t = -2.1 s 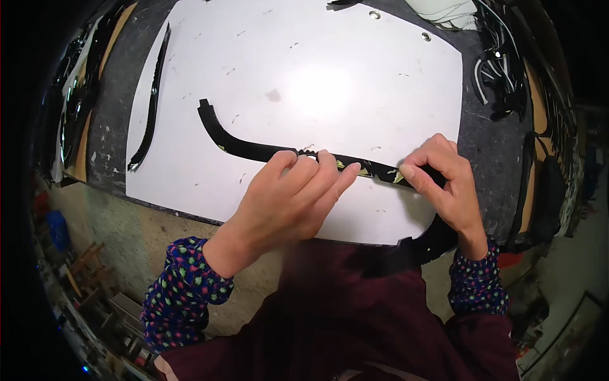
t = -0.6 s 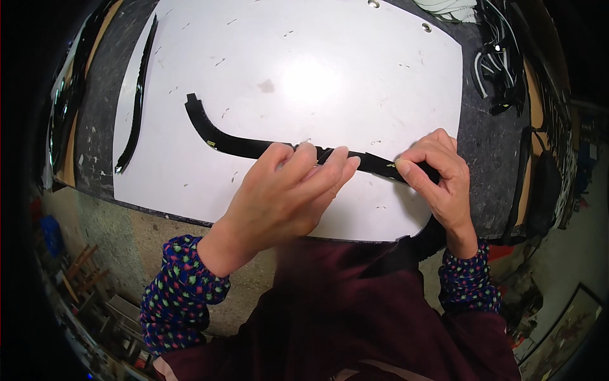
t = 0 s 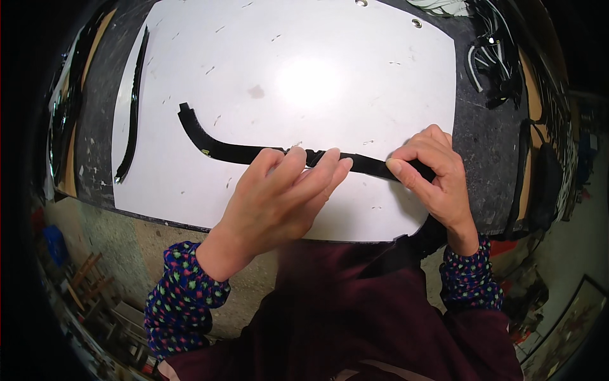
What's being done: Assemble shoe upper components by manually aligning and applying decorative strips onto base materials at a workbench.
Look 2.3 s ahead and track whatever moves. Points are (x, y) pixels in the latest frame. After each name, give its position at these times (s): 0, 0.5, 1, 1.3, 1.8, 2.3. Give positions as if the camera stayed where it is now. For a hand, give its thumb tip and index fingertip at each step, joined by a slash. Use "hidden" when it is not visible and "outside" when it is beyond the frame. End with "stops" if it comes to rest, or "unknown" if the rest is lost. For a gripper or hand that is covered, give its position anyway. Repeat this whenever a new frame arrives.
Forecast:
left hand: (305, 183)/(342, 159) (308, 181)/(341, 163) (303, 180)/(339, 165) (304, 180)/(353, 167) (303, 179)/(357, 161) (317, 177)/(360, 158)

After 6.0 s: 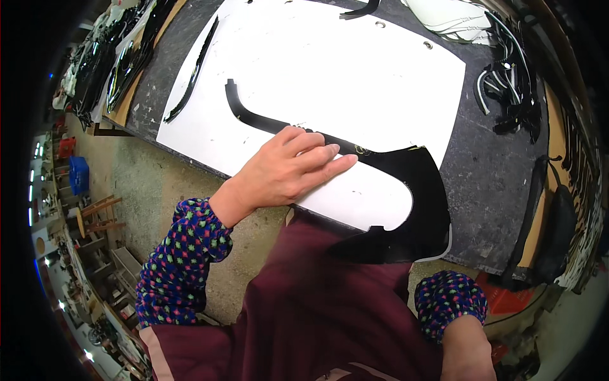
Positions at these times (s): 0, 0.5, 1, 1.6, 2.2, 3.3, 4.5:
black glossy shoe upper with trim: (409, 167) (404, 166) (411, 169) (367, 179) (151, 13) hidden hidden
curved black decorative strip: (195, 74) (195, 74) (195, 74) (195, 74) (195, 74) (195, 74) (368, 115)
left hand: (322, 170)/(353, 156) (323, 167)/(354, 153) (325, 189)/(328, 187) (376, 255)/(374, 179) (121, 49)/(138, 17) (179, 80)/(183, 60) (308, 129)/(335, 110)

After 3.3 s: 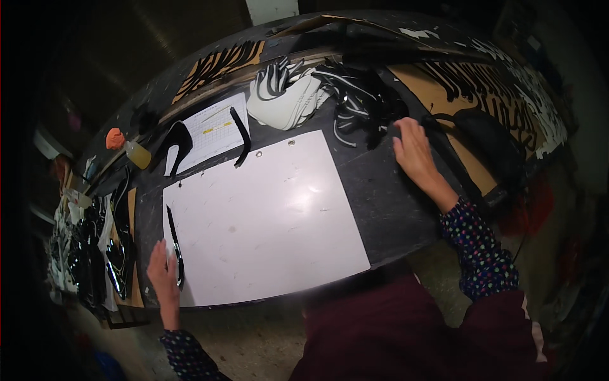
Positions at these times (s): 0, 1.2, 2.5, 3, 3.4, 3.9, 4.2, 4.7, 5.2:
curved black decorative strip: (176, 246) (281, 216) (298, 208) hidden hidden hidden hidden hidden hidden
left hand: (168, 257)/(162, 242) (267, 246)/(273, 224) (339, 129)/(349, 117) (504, 141)/(505, 135) (496, 154)/(494, 147) (513, 138)/(512, 136) (528, 121)/(526, 123) (513, 87)/(508, 87) (507, 91)/(505, 86)
right hand: (397, 139)/(399, 123) (412, 176)/(408, 164) (399, 181)/(399, 171) (467, 255)/(448, 235) (554, 183)/(549, 181) (556, 168)/(552, 165) (544, 144)/(544, 139) (522, 89)/(524, 84) (503, 74)/(503, 68)

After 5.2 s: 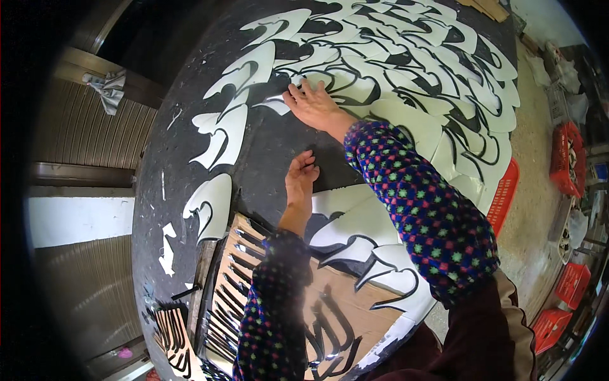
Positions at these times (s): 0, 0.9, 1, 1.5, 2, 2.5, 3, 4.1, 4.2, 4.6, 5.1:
bunch of white shoe uppers with black edges: (324, 82) (335, 79) (337, 72) (330, 70) (312, 75) (108, 164) hidden outside outside (262, 375) outside
left hand: (318, 169)/(311, 151) (294, 81)/(297, 84) (288, 69)/(299, 65) (310, 62)/(326, 56) unknown
right hand: (298, 105)/(288, 90) (347, 64)/(360, 54) (345, 61)/(358, 51) (323, 61)/(327, 47) (315, 40)/(314, 41) (68, 98)/(108, 101) unknown

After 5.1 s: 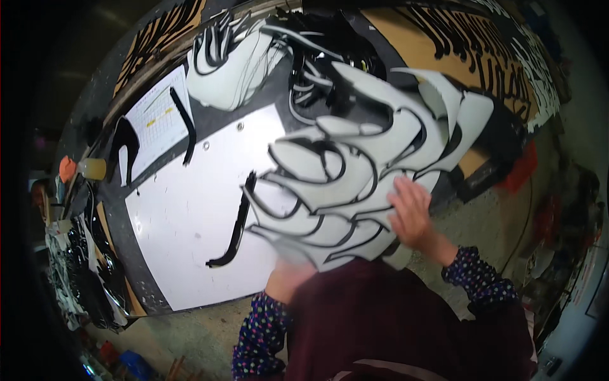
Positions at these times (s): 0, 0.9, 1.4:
single black glossy shoe upper: hidden (370, 233) (426, 232)
left hand: (308, 250)/(314, 224) (325, 257)/(335, 239) (357, 225)/(354, 220)
right hand: (393, 214)/(393, 193) (388, 223)/(389, 207) (443, 235)/(442, 226)

